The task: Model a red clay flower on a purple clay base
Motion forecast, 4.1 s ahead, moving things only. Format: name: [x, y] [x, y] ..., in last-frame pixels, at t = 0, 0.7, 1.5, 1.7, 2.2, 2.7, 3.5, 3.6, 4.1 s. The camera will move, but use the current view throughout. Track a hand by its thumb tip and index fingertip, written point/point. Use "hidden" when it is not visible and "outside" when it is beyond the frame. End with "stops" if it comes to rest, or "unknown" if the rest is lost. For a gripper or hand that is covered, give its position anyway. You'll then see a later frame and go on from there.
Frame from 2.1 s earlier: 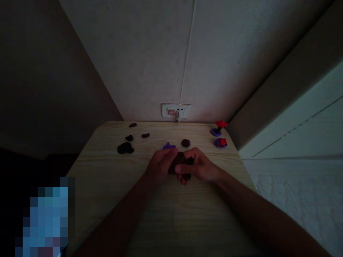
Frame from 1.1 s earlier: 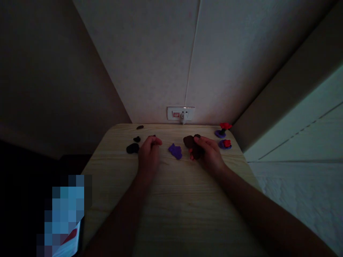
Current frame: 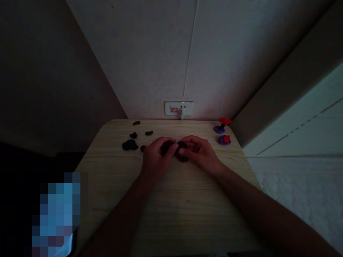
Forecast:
large flattened brown clay piece: [176, 150] [180, 156] [178, 153] [179, 152] [179, 156] [182, 158] [182, 156] [183, 156] [183, 159]
left hand: [177, 145]/[175, 142] [183, 149]/[181, 150] [178, 143]/[175, 145] [180, 142]/[177, 147] [182, 146]/[179, 152] [182, 146]/[178, 154] [186, 151]/[181, 151] [187, 152]/[182, 151] [184, 150]/[182, 152]
right hand: [179, 152]/[179, 145] [184, 145]/[184, 150] [179, 151]/[182, 152] [179, 150]/[184, 152] [179, 152]/[180, 159] [183, 145]/[183, 162] [183, 144]/[187, 156] stops

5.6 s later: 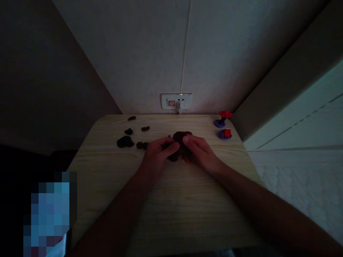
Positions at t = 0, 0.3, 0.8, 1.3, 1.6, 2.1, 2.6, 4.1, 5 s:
left hand: [183, 143]/[177, 145] [181, 144]/[178, 146] [176, 138]/[174, 141] [176, 138]/[172, 140] [181, 143]/[175, 139] [179, 143]/[175, 142] [175, 137]/[174, 142] [183, 144]/[180, 143] [184, 149]/[178, 143]
right hand: [183, 138]/[182, 151] [182, 138]/[182, 153] [176, 148]/[180, 156] [177, 147]/[180, 156] [180, 143]/[180, 153] [184, 138]/[181, 152] [183, 142]/[183, 153] [181, 138]/[182, 143] [179, 144]/[186, 147]

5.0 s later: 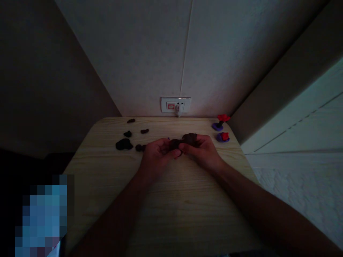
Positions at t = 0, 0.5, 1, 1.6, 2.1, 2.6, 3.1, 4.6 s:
large flattened brown clay piece: [182, 143] [182, 151] [183, 150] [182, 148] [183, 146] [186, 144] stops
left hand: [184, 151]/[178, 146] [179, 145]/[178, 151] [177, 142]/[177, 152] [177, 144]/[177, 150] [178, 143]/[174, 144] [180, 147]/[176, 142] [179, 144]/[176, 144] [177, 147]/[173, 145]
right hand: [179, 147]/[185, 150] [177, 149]/[179, 148] [178, 145]/[181, 148] [179, 149]/[179, 146] [178, 146]/[181, 144] [180, 142]/[183, 141] stops

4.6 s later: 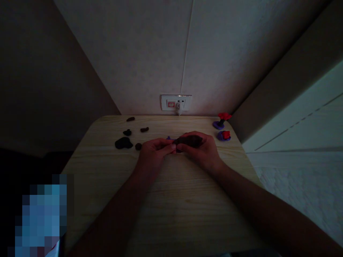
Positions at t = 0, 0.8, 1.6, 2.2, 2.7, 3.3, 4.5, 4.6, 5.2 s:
right hand: [177, 147]/[181, 139] [179, 144]/[182, 138] [178, 144]/[179, 143] [178, 144]/[183, 148] [178, 146]/[180, 147] [179, 144]/[183, 146] stops

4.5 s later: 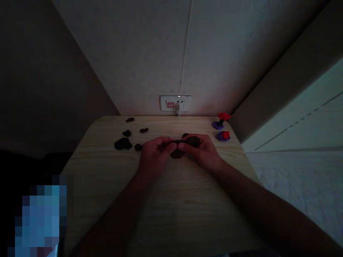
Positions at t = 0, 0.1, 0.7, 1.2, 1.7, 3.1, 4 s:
large flattened brown clay piece: [182, 145] [182, 145] [185, 141] [187, 141] [189, 139] [184, 139] [179, 144]
left hand: [179, 144]/[176, 145] [179, 143]/[177, 144] [179, 143]/[176, 144] [179, 144]/[177, 152] [180, 143]/[179, 149] [178, 139]/[174, 139] [177, 142]/[175, 142]

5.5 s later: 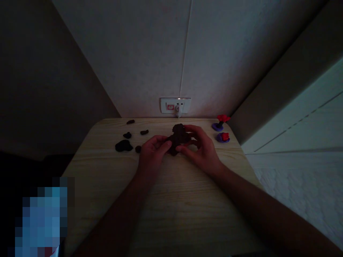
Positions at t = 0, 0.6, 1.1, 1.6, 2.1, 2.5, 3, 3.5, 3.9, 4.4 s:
left hand: [173, 140]/[169, 140] [178, 143]/[174, 141] [179, 143]/[172, 132] [178, 143]/[175, 139] [180, 145]/[177, 140] [174, 141]/[174, 139] [179, 143]/[177, 138] [176, 141]/[174, 138] [178, 143]/[175, 139] [179, 145]/[178, 140]
right hand: [177, 148]/[185, 125] [177, 150]/[176, 134] [178, 151]/[172, 140] [178, 149]/[174, 142] [179, 147]/[177, 148] [175, 153]/[179, 140] [178, 147]/[181, 148] [175, 153]/[178, 134] [177, 149]/[177, 136] [178, 148]/[179, 142]

